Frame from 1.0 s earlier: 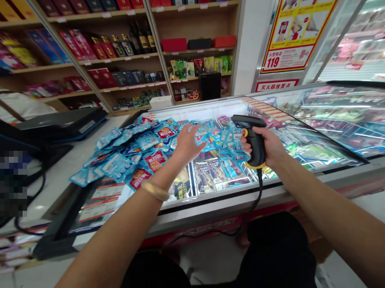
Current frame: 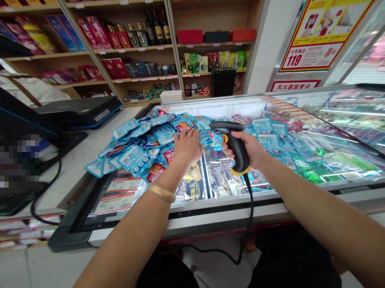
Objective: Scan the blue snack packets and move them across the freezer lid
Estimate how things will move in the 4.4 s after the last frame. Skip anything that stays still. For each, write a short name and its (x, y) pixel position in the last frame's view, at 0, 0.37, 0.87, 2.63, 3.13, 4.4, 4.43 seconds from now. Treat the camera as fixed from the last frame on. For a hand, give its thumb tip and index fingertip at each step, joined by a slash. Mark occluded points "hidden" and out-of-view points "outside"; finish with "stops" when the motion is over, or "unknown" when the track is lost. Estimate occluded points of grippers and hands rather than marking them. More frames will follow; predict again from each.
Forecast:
black and yellow barcode scanner: (236, 146) (236, 146) (236, 147) (235, 152) (303, 143) (222, 165) (222, 165)
blue snack packet: hidden (184, 140) (175, 122) (193, 137) (265, 128) (255, 144) (255, 144)
blue snack packet with red label: (169, 155) (169, 155) (169, 155) (169, 155) (169, 155) (174, 162) (174, 162)
left hand: (202, 144)/(199, 131) (200, 137)/(198, 139) (172, 129)/(172, 122) (191, 133)/(187, 136) (257, 135)/(244, 122) (167, 165)/(188, 158) (169, 164)/(188, 158)
right hand: (229, 134)/(224, 138) (230, 135)/(225, 139) (229, 135)/(224, 139) (227, 139)/(224, 146) (297, 131)/(290, 134) (212, 151)/(209, 157) (212, 151)/(209, 157)

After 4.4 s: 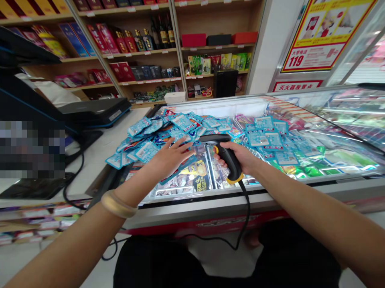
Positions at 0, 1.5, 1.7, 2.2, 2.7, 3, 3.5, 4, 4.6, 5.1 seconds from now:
black and yellow barcode scanner: (227, 158) (232, 154) (236, 150) (311, 137) (300, 141) (248, 153) (217, 169) (225, 165) (252, 138) (248, 146)
blue snack packet with red label: (183, 156) (196, 142) (200, 137) (265, 123) (271, 133) (271, 133) (271, 133) (271, 133) hidden hidden
blue snack packet with red label: (168, 175) (168, 175) (168, 175) (168, 175) (168, 175) (168, 175) (169, 171) (171, 162) (213, 127) (212, 131)
left hand: (178, 158)/(195, 153) (192, 137)/(202, 141) (202, 137)/(202, 138) (259, 127)/(258, 128) (237, 131)/(237, 122) (177, 151)/(175, 141) (172, 180)/(169, 165) (166, 167)/(169, 169) (210, 131)/(203, 131) (214, 137)/(207, 134)
right hand: (218, 145)/(216, 151) (225, 142)/(221, 147) (231, 138)/(225, 143) (307, 124)/(299, 127) (295, 128)/(286, 131) (240, 141)/(237, 146) (207, 158)/(204, 164) (216, 152)/(214, 157) (247, 127)/(243, 131) (242, 134)/(236, 139)

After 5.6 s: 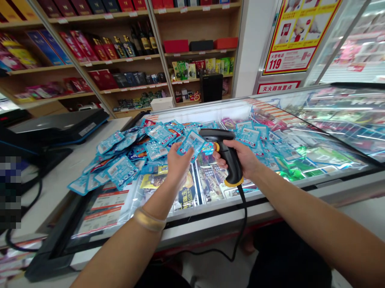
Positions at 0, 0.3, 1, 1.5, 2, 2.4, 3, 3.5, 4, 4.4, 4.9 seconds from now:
black and yellow barcode scanner: (229, 155) (262, 138) (282, 139) (214, 142) (214, 153) (215, 154) (213, 157) (260, 134) (278, 141) (254, 138) (214, 153)
blue snack packet with red label: (192, 144) (219, 129) (246, 137) (246, 137) (246, 137) (246, 137) (246, 137) hidden hidden hidden hidden
blue snack packet: (160, 134) (160, 134) (160, 134) (156, 133) (165, 133) (178, 144) (179, 147) (221, 130) (246, 135) hidden hidden
left hand: (193, 147)/(185, 143) (218, 133)/(209, 124) (236, 140)/(228, 125) (166, 135)/(152, 126) (167, 139)/(158, 128) (178, 147)/(179, 145) (179, 148)/(180, 149) (221, 132)/(211, 121) (248, 144)/(238, 129) (204, 142)/(200, 128) (170, 156)/(159, 140)
right hand: (222, 142)/(218, 148) (259, 126)/(252, 130) (279, 127)/(272, 129) (208, 130)/(205, 136) (206, 141)/(203, 146) (206, 142)/(203, 149) (204, 145)/(201, 151) (256, 121)/(249, 126) (274, 130)/(268, 133) (250, 126)/(244, 129) (205, 141)/(202, 146)

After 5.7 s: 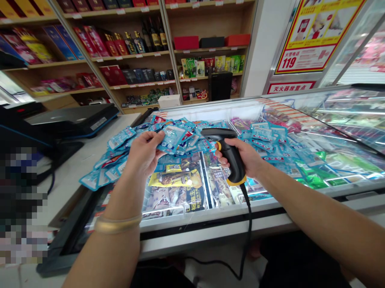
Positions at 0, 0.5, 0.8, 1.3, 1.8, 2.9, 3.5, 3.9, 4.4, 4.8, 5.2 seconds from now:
black and yellow barcode scanner: (231, 154) (232, 154) (231, 157) (231, 158) (283, 142) (289, 138) (221, 159) (219, 171) (228, 162) stops
blue snack packet: (171, 139) (192, 145) (193, 147) (193, 146) (247, 138) (258, 141) hidden hidden hidden hidden hidden
blue snack packet: (133, 169) (133, 169) (133, 169) (133, 169) (133, 169) (133, 169) (130, 167) (135, 172) (188, 149) (189, 150) (189, 152)
left hand: (169, 135)/(160, 139) (196, 152)/(190, 147) (196, 152)/(190, 151) (193, 152)/(190, 150) (248, 145)/(232, 127) (248, 162)/(236, 131) (149, 166)/(130, 152) (150, 173)/(136, 156) (199, 149)/(187, 140) (200, 150)/(188, 144) (189, 141)/(191, 143)
right hand: (222, 142)/(218, 148) (224, 142)/(219, 147) (222, 144)/(218, 150) (220, 144)/(217, 152) (278, 128)/(270, 133) (285, 126)/(279, 129) (213, 146)/(208, 151) (209, 158)/(205, 165) (220, 149)/(214, 155) stops

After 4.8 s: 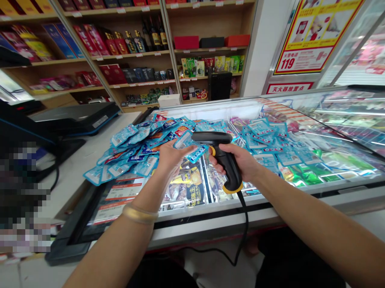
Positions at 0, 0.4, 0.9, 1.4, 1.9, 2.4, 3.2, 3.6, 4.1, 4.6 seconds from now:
black and yellow barcode scanner: (226, 160) (227, 160) (226, 159) (226, 160) (281, 141) (308, 148) (290, 138) (228, 143) (233, 147) (231, 153)
blue snack packet: (190, 146) (190, 149) (190, 146) (189, 147) (243, 138) (268, 142) hidden hidden hidden hidden
blue snack packet with red label: (181, 131) (181, 131) (181, 131) (181, 131) (181, 131) (181, 131) (181, 131) (186, 132) (181, 140) (188, 138)
left hand: (200, 147)/(189, 141) (190, 138)/(191, 140) (199, 152)/(194, 152) (196, 151)/(191, 153) (244, 146)/(240, 128) (277, 164)/(264, 135) (219, 146)/(211, 125) (193, 136)/(186, 128) (176, 133)/(177, 132) (180, 132)/(175, 125)
right hand: (217, 147)/(212, 153) (218, 147)/(212, 152) (218, 146)/(213, 152) (217, 146)/(214, 152) (277, 127)/(269, 132) (304, 136)/(296, 140) (286, 126)/(278, 129) (224, 132)/(220, 136) (227, 135)/(223, 140) (223, 141)/(219, 147)

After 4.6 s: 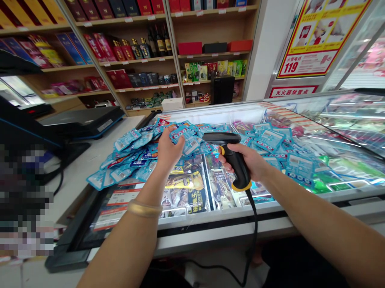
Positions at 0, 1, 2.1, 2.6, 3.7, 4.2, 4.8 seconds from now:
black and yellow barcode scanner: (235, 159) (258, 147) (307, 147) (277, 142) (252, 157) stops
blue snack packet with red label: (190, 143) (213, 137) (270, 144) hidden hidden hidden hidden
left hand: (182, 136)/(178, 130) (207, 133)/(207, 125) (231, 131)/(227, 122) (219, 145)/(213, 137) (214, 163)/(209, 137) (198, 139)/(196, 143) (210, 147)/(206, 139)
right hand: (226, 147)/(222, 153) (250, 134)/(245, 139) (303, 135)/(295, 137) (271, 128)/(265, 133) (245, 144)/(240, 149) stops

